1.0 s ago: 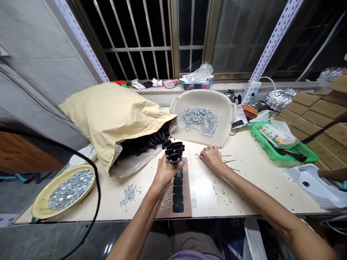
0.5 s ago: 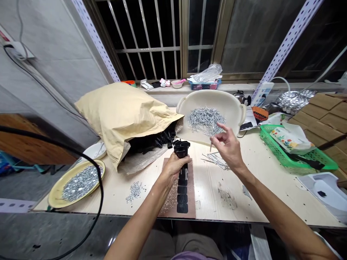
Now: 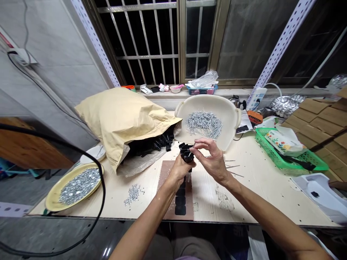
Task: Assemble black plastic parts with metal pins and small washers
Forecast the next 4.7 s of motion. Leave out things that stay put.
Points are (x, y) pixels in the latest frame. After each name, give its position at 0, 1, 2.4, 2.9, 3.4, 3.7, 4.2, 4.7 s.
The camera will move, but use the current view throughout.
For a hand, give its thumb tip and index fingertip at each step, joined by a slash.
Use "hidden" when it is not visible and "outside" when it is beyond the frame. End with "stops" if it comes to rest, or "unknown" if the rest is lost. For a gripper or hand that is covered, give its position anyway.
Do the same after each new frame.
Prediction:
bunch of black plastic parts: (187, 153) (175, 135) (184, 151) stops
black plastic part with metal pin: hidden hidden hidden (177, 186) (169, 194) (161, 197) (164, 198) (171, 197)
left hand: (197, 164)/(195, 151) (182, 142)/(179, 137) (198, 192)/(208, 177) (125, 209)/(129, 205) (129, 209)/(130, 210) (127, 206)/(130, 207) (138, 194)/(141, 195) (146, 194)/(149, 190)
right hand: (194, 151)/(196, 142) (210, 152)/(209, 150) unknown

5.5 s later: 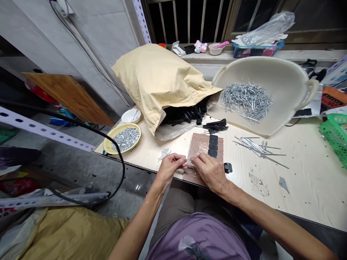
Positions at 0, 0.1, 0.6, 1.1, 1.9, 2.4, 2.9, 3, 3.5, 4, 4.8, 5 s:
black plastic part with metal pin: (209, 165) (209, 165) (211, 165) (211, 165) (213, 165) (225, 161) (235, 145) (233, 155) (240, 158) (246, 167) (235, 165) (236, 165)
left hand: (186, 159)/(185, 159) (187, 159)/(186, 159) (189, 160)/(188, 160) (191, 158)/(189, 160) (192, 159)/(191, 161) (199, 152)/(201, 150) (200, 156)/(202, 152) (199, 155)/(201, 151) (200, 155)/(202, 152) (207, 156)/(206, 157) (213, 152)/(210, 152) (214, 153)/(210, 153)
right hand: (195, 163)/(193, 162) (195, 163)/(194, 163) (196, 163)/(196, 164) (197, 162)/(197, 163) (199, 164)/(197, 165) (215, 159)/(209, 158) (223, 146)/(221, 147) (221, 154)/(219, 155) (231, 155)/(225, 154) (234, 160)/(227, 148) (221, 159)/(214, 155) (221, 160)/(215, 156)

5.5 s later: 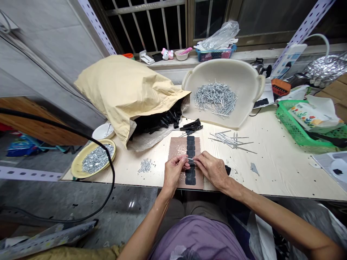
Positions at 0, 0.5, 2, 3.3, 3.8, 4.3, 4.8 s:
black plastic part with metal pin: (210, 165) (208, 165) (201, 163) (202, 160) (201, 160) (196, 160) (195, 159)
left hand: (187, 158)/(188, 156) (185, 158)/(186, 156) (179, 157)/(180, 158) (177, 152)/(178, 152) (176, 152)/(178, 153) (177, 155)/(179, 152) (176, 152)/(178, 151)
right hand: (196, 162)/(195, 161) (194, 162)/(192, 161) (186, 160)/(186, 161) (190, 156)/(187, 154) (188, 157)/(187, 155) stops

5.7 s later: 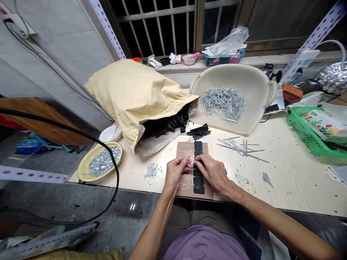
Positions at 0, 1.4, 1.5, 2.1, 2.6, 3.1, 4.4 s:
black plastic part with metal pin: (208, 167) (208, 165) (211, 164) (218, 160) (218, 162) (218, 149) (238, 165)
left hand: (189, 159)/(190, 158) (186, 158)/(189, 157) (188, 159)/(191, 157) (188, 158)/(191, 155) (185, 159)/(185, 153) stops
right hand: (197, 162)/(196, 162) (195, 161)/(197, 165) (198, 162)/(198, 164) (205, 157)/(206, 163) (206, 160)/(205, 161) (207, 157)/(206, 159) (218, 155)/(218, 155)

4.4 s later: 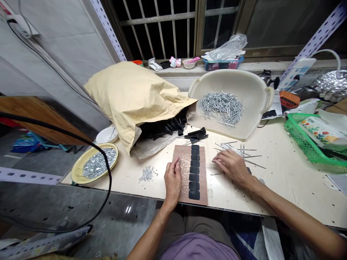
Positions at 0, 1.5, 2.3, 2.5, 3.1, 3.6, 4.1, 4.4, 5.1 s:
black plastic part with metal pin: hidden (188, 170) (198, 173) (200, 174) (203, 173) (203, 172) (203, 172) stops
left hand: (179, 164)/(180, 158) (162, 164)/(162, 165) (172, 165)/(172, 164) (174, 166)/(173, 165) (178, 166)/(179, 162) (178, 165)/(179, 164) (179, 166)/(180, 164) (179, 166)/(180, 165) (174, 162)/(174, 162)
right hand: (214, 159)/(214, 160) (175, 169)/(169, 165) (185, 169)/(181, 167) (186, 170)/(182, 169) (189, 169)/(188, 168) (188, 168)/(188, 169) (187, 168)/(188, 171) (186, 169)/(186, 170) (190, 170)/(186, 166)

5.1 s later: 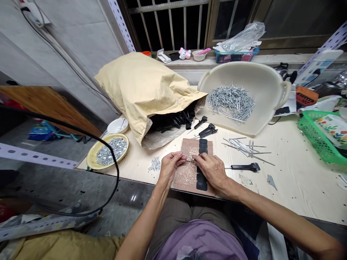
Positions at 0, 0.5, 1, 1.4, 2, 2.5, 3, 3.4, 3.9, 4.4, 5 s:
black plastic part with metal pin: (209, 163) (212, 161) (219, 159) (226, 149) (224, 159) (224, 150) (224, 160) (224, 159) (244, 169) (233, 170) (243, 169)
left hand: (183, 153)/(183, 154) (186, 153)/(186, 152) (192, 156)/(192, 150) (190, 156)/(189, 151) (190, 156)/(188, 151) (189, 155)/(189, 150) (189, 157)/(187, 150) (188, 158)/(188, 152) (188, 159)/(188, 153) (206, 160)/(210, 160) (161, 154)/(163, 152)
right hand: (199, 162)/(194, 158) (201, 155)/(198, 156) (207, 155)/(207, 158) (216, 148)/(216, 149) (215, 159)/(214, 159) (215, 152)/(214, 153) (214, 159)/(212, 160) (214, 158)/(213, 160) (228, 164)/(229, 166) (217, 164)/(216, 165) (208, 138)/(207, 138)

